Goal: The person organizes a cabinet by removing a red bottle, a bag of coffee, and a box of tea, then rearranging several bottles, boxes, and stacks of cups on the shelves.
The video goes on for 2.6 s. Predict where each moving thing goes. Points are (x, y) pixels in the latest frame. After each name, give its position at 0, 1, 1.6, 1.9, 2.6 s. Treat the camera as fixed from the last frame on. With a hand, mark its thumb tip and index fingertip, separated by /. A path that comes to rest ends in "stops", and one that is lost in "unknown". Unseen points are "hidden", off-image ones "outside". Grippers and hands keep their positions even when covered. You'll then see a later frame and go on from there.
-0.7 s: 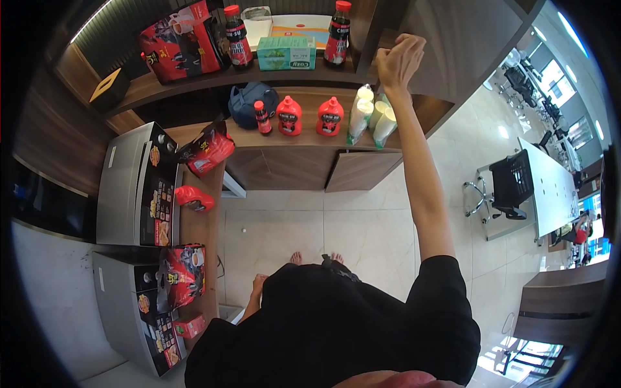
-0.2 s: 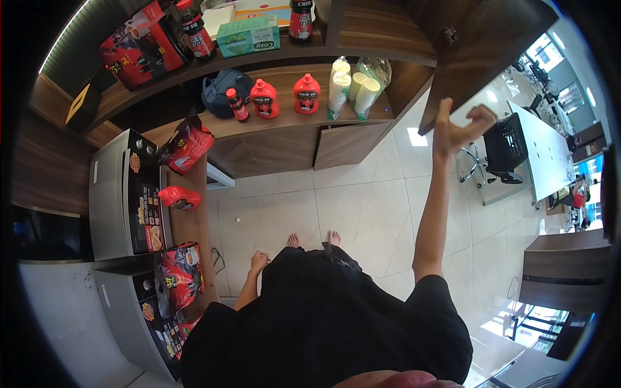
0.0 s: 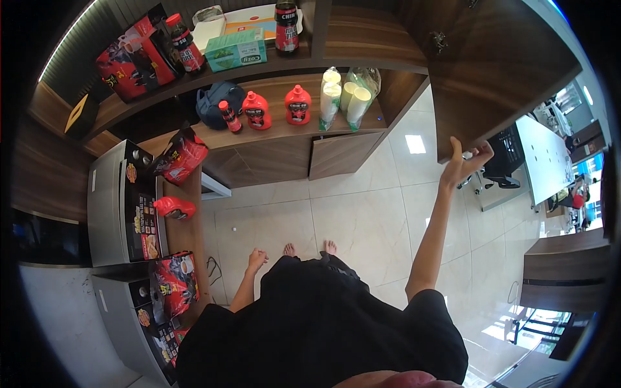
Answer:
dark wooden cabinet door: (495, 76) (499, 91) stops
plastic bag of stacked paper cups: (358, 99) (358, 99) (359, 103) (368, 107) (415, 50)
left hand: (265, 251)/(264, 251) (294, 245)/(291, 246) (324, 143)/(323, 141) (347, 129)/(342, 120) (402, 72)/(384, 41)
right hand: (453, 136)/(477, 141) (404, 160)/(410, 156) (364, 92)/(370, 88) (387, 105)/(386, 97) (446, 35)/(442, 33)

